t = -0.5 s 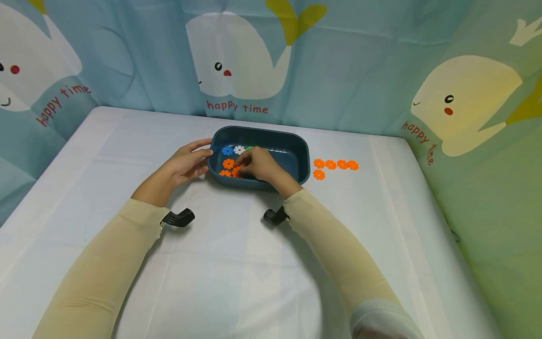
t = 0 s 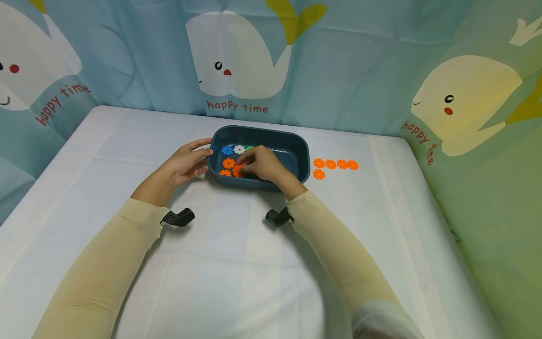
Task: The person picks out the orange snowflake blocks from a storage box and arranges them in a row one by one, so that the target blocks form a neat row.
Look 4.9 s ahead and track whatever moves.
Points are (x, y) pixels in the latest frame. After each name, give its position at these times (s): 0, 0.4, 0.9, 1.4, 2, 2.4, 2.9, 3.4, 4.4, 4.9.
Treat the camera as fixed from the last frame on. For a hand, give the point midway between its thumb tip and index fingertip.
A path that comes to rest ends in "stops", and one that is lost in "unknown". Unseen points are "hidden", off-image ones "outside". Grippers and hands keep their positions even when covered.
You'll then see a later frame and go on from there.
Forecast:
orange snowflake block: (238, 171) (240, 170) (245, 169) (250, 169) (260, 168) (267, 167) (273, 166) (283, 165) (300, 164) (316, 161)
right hand: (248, 167) (252, 167) (258, 166) (263, 166) (271, 165) (279, 164) (286, 164) (296, 163) (313, 161) (329, 158)

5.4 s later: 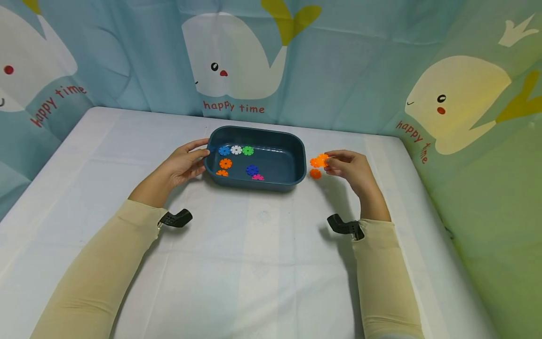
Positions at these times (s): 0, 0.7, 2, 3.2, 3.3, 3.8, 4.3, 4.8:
orange snowflake block: (324, 160) (328, 167) (328, 174) stops
right hand: (337, 157) (342, 165) (343, 172) (288, 150) (276, 152) (243, 166) (235, 172) (234, 173)

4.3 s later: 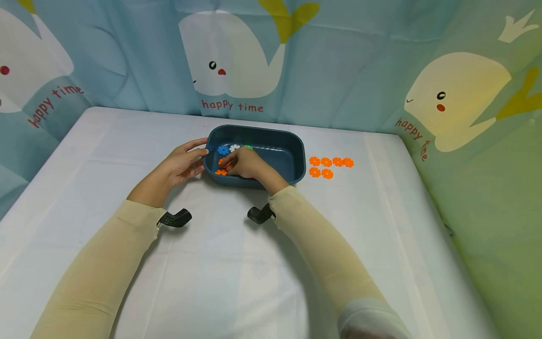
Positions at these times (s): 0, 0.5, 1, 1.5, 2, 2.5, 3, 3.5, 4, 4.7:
orange snowflake block: (221, 172) (221, 172) (221, 172) (221, 172) (221, 172) (221, 173) (221, 172) (223, 172) (226, 171) (237, 171)
right hand: (234, 171) (233, 173) (234, 174) (234, 173) (234, 173) (234, 173) (234, 171) (235, 170) (238, 169) (249, 169)

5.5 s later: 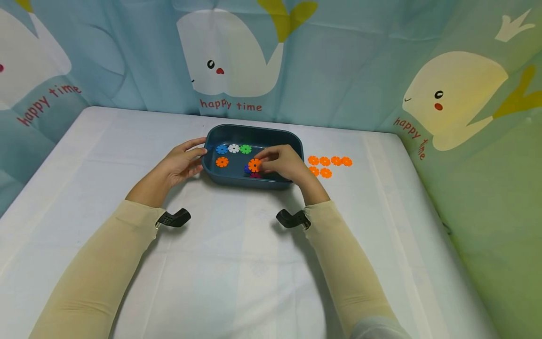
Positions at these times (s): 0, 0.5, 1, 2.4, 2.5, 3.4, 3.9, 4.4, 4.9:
orange snowflake block: (255, 166) (264, 163) (279, 161) (318, 158) (322, 158) (339, 166) (339, 171) stops
right hand: (268, 163) (277, 161) (291, 158) (333, 155) (336, 155) (353, 164) (354, 170) stops

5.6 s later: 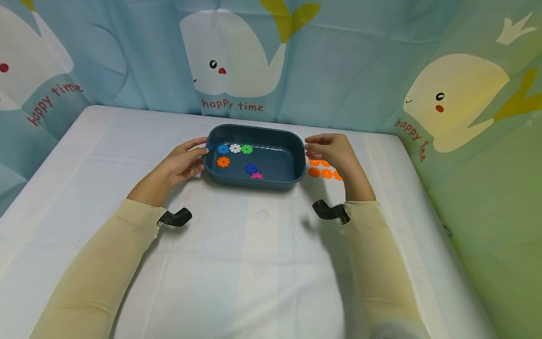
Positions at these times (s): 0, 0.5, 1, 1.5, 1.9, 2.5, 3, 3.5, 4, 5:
right hand: (316, 144) (263, 148) (241, 158) (235, 160) (235, 162) (238, 160) (237, 158) stops

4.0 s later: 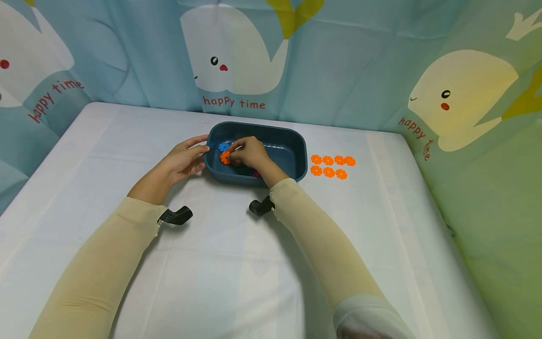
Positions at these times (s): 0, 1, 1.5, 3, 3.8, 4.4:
orange snowflake block: (226, 158) (226, 155) (233, 155) (269, 154) (286, 153) (305, 152)
right hand: (238, 156) (240, 153) (246, 153) (282, 152) (302, 153) (320, 151)

